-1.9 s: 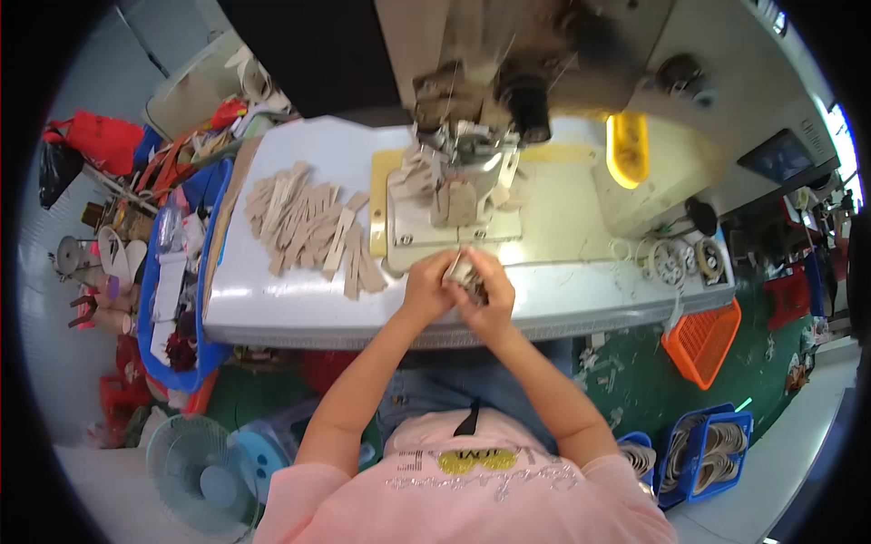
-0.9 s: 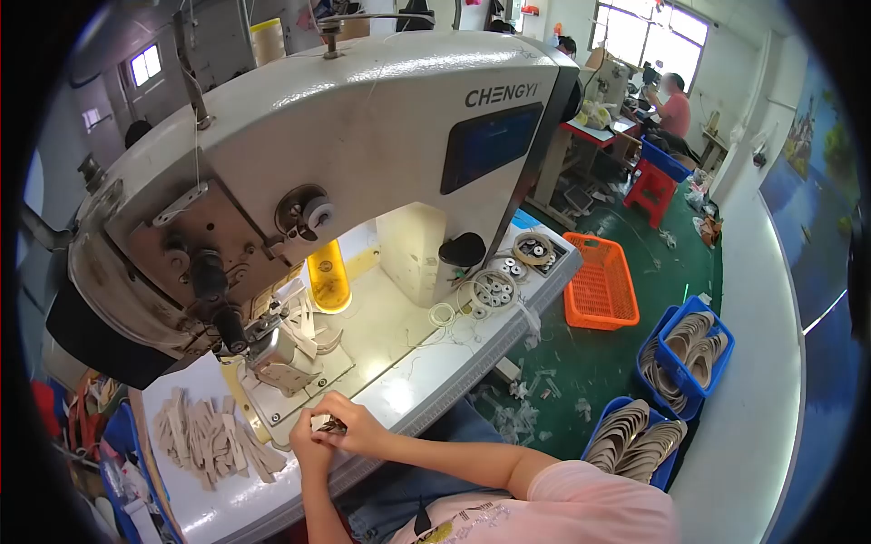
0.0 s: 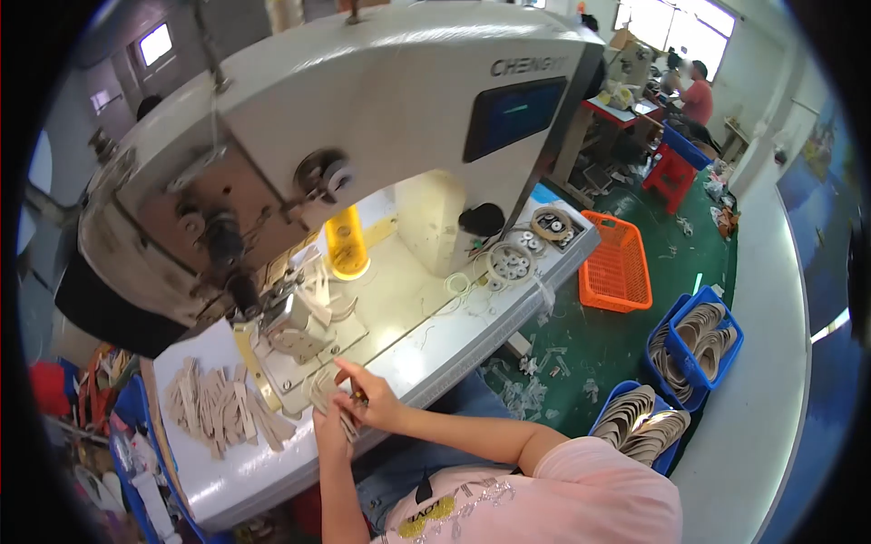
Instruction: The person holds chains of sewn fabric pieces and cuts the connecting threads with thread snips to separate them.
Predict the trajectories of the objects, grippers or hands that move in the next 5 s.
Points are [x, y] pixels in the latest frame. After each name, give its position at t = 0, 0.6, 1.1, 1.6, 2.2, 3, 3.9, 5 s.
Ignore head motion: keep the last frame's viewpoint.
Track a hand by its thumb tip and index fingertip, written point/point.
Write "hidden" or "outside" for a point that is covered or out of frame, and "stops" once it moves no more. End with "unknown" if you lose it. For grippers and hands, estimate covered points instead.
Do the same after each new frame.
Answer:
bundle of beige fabric strips: [331, 398] [310, 396] [258, 373] [245, 353] [247, 359] [228, 341] [256, 367] [253, 367]
dark thread snips: [359, 396] [338, 383] [310, 334] [307, 326] stops
beige slotted fabric strip: hidden hidden [291, 381] [288, 365] [282, 355] [267, 338] hidden hidden
beige slotted fabric strip: hidden hidden hidden hidden hidden hidden [295, 376] [275, 346]
left hand: [327, 391]/[336, 382] [308, 386]/[326, 382] [272, 363]/[272, 353] [257, 340]/[260, 330] [263, 345]/[259, 336] [236, 324]/[244, 326] [266, 353]/[264, 343] [271, 352]/[265, 346]
right hand: [338, 399]/[336, 364] [319, 387]/[306, 373] [288, 344]/[277, 337] [304, 333]/[268, 317] [295, 329]/[264, 315] [288, 326]/[273, 318] [280, 340]/[285, 339] [298, 330]/[263, 313]

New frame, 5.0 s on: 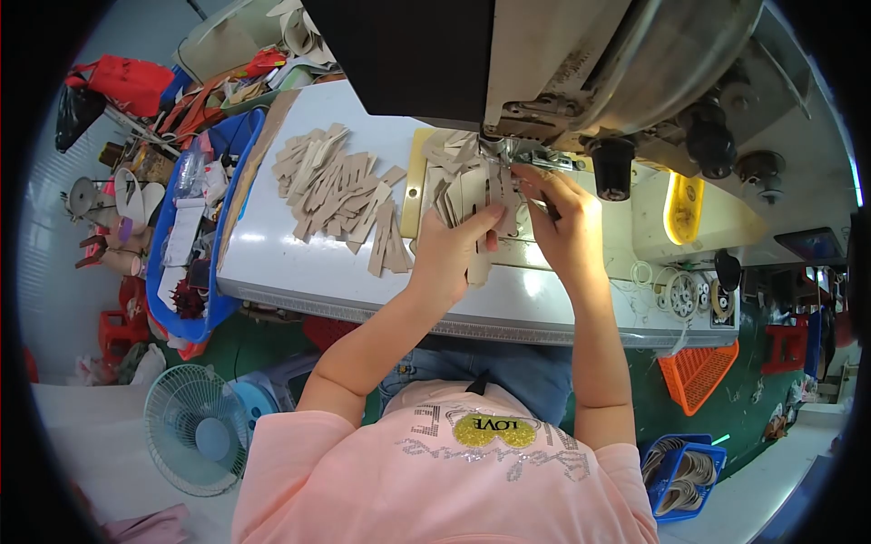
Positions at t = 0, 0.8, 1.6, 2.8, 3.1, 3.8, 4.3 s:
bundle of beige fabric strips: [463, 204] [468, 197] [461, 187] [462, 191] [481, 229] [445, 202] [461, 179]
dark thread snips: [550, 207] [551, 207] [550, 207] [554, 214] [535, 224] [572, 231] [555, 208]
beige slotted fabric strip: hidden hidden [496, 224] [500, 180] hidden hidden hidden
beige slotted fabric strip: hidden hidden hidden hidden hidden [506, 265] [498, 226]
left hand: [501, 208]/[493, 194] [475, 173]/[485, 183] [496, 176]/[496, 170] [469, 161]/[486, 168] [491, 207]/[516, 228] [464, 185]/[474, 198] [496, 176]/[488, 183]
right hand: [536, 207]/[521, 164] [534, 205]/[520, 167] [533, 205]/[521, 163] [523, 204]/[519, 169] [509, 213]/[506, 185] [526, 219]/[531, 216] [532, 191]/[527, 167]

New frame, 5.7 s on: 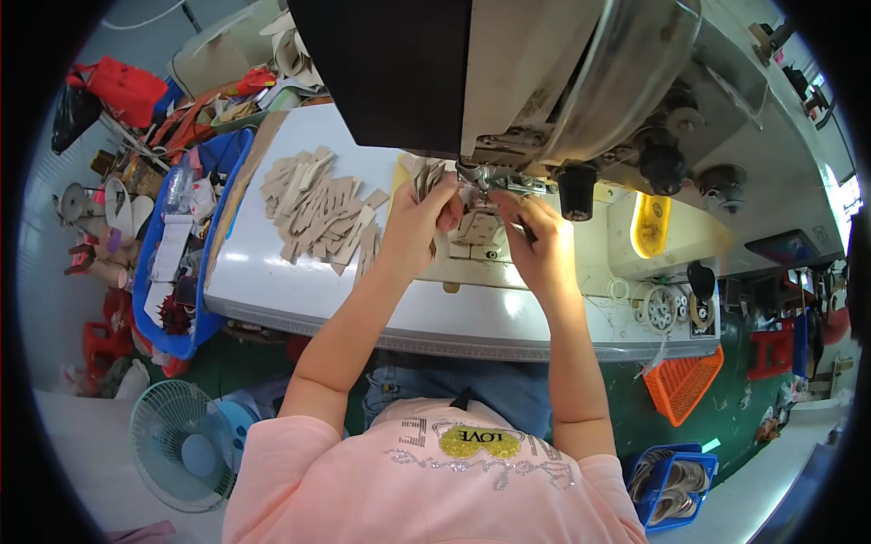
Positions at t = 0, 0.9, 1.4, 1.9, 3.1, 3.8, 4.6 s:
bundle of beige fabric strips: [429, 184] [430, 225] [437, 203] [438, 200] [432, 181] [427, 232] [438, 204]
dark thread snips: [527, 230] [533, 249] [532, 230] [521, 228] [523, 227] [538, 319] [522, 235]
beige slotted fabric strip: hidden [467, 269] [474, 239] [474, 238] [476, 208] hidden hidden
beige slotted fabric strip: hidden hidden hidden hidden hidden [483, 367] [468, 249]
left hand: [451, 178]/[456, 195] [429, 198]/[457, 231] [470, 200]/[465, 206] [471, 193]/[468, 196] [462, 180]/[462, 187] [421, 207]/[451, 239] [466, 200]/[466, 198]
right hand: [510, 228]/[497, 192] [492, 241]/[501, 240] [504, 216]/[501, 199] [512, 224]/[498, 196] [508, 227]/[496, 192] [489, 311]/[494, 308] [509, 232]/[496, 196]

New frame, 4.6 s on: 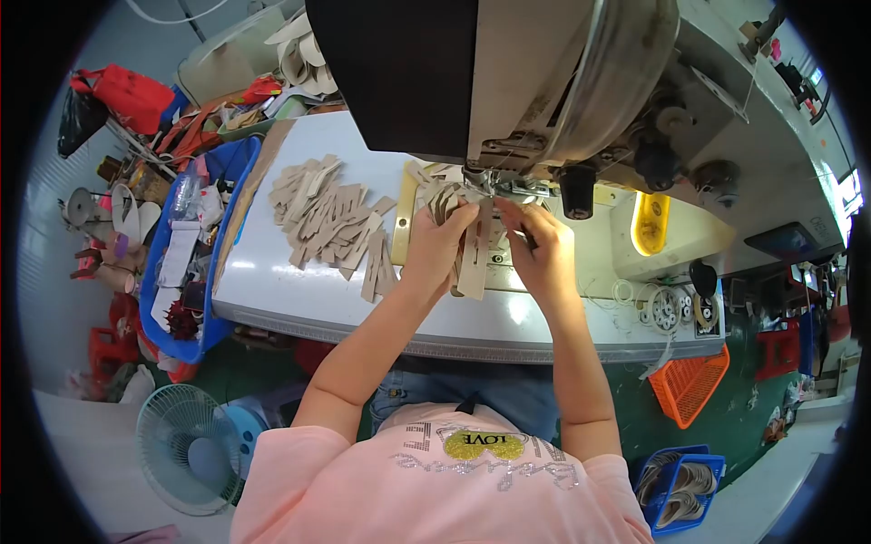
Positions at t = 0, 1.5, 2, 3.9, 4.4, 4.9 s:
bundle of beige fabric strips: [445, 208] [423, 246] [427, 266] hidden hidden hidden
dark thread snips: [527, 237] [490, 285] [480, 305] [448, 299] stops
left hand: [472, 203]/[472, 201] [452, 252]/[453, 248] [466, 275]/[470, 275] unknown
right hand: [514, 234]/[501, 200] [486, 278]/[492, 269] [475, 311]/[481, 279] [455, 305]/[462, 301] [453, 309]/[460, 300] [450, 301]/[457, 292]

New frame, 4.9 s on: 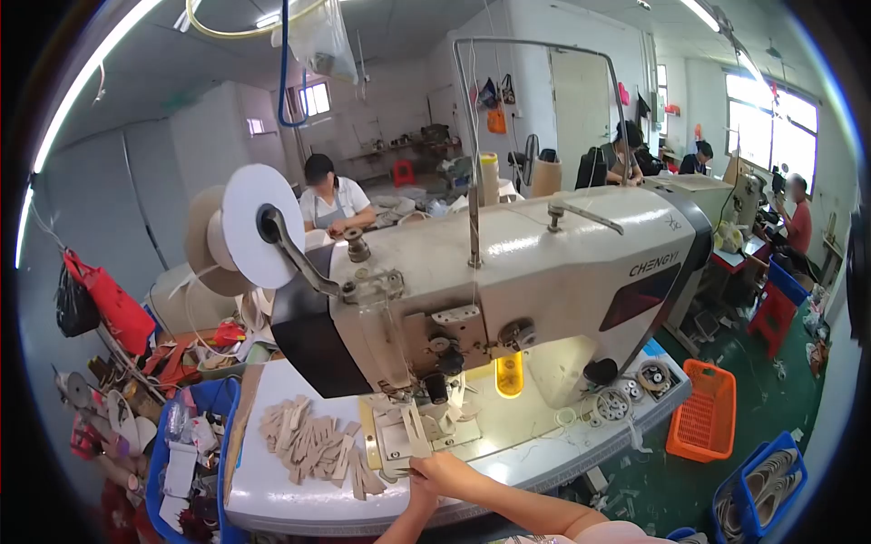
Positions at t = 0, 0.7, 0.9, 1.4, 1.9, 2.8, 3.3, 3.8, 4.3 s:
bundle of beige fabric strips: hidden [383, 456] [382, 457] [387, 456] [388, 456] [387, 454] [387, 436] [387, 435] [376, 404]
dark thread snips: [411, 474] [412, 469] [411, 469] [411, 469] [411, 469] [440, 467] [445, 417] stops
beige slotted fabric strip: [414, 430] [395, 434] [394, 434] [397, 434] [396, 436] [406, 436] [415, 429] [413, 419] [411, 409]
right hand: [414, 478]/[418, 471] [424, 475]/[424, 471] [424, 476]/[425, 470] [426, 475]/[426, 471] [426, 475]/[426, 471] [434, 473]/[427, 464] [442, 419]/[418, 402] stops

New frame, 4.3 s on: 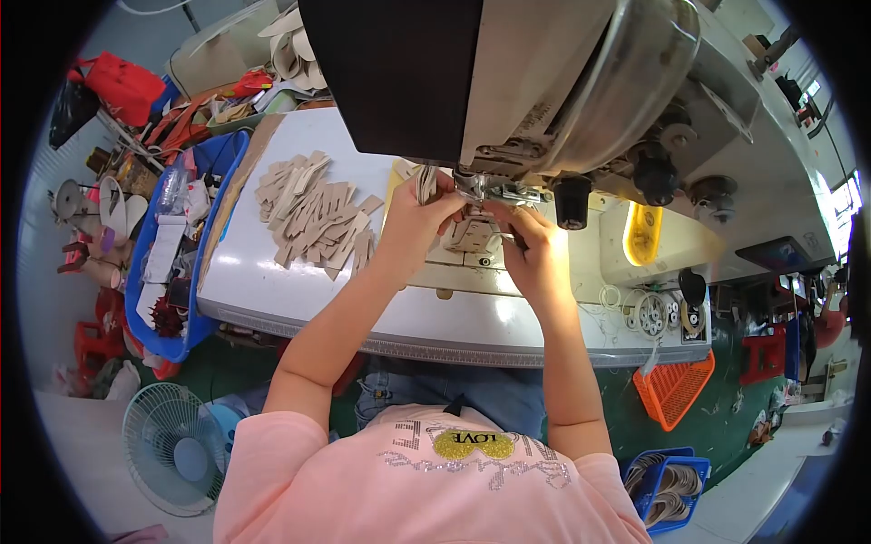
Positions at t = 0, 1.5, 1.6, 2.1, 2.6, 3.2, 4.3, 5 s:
bundle of beige fabric strips: [427, 186] [433, 206] [432, 206] [433, 217] [429, 205] [450, 260] [430, 206] [430, 234]
dark thread snips: [517, 238] [521, 243] [520, 243] [516, 238] [517, 238] [487, 260] [518, 243] [518, 238]
beige slotted fabric strip: hidden [471, 252] [471, 252] [473, 237] [472, 215] hidden hidden hidden
beige slotted fabric strip: hidden hidden hidden hidden hidden hidden [468, 253] [472, 222]
left hand: [459, 194]/[456, 193] [466, 207]/[464, 215] [466, 205]/[465, 214] [471, 220]/[463, 228] [465, 212]/[460, 215] [427, 221]/[472, 247] [461, 202]/[456, 212] [468, 235]/[460, 237]
right hand: [509, 241]/[490, 203] [508, 239]/[495, 206] [511, 238]/[495, 206] [509, 238]/[492, 200] [508, 236]/[493, 205] [471, 249]/[465, 218] [503, 238]/[491, 210] [503, 226]/[493, 206]

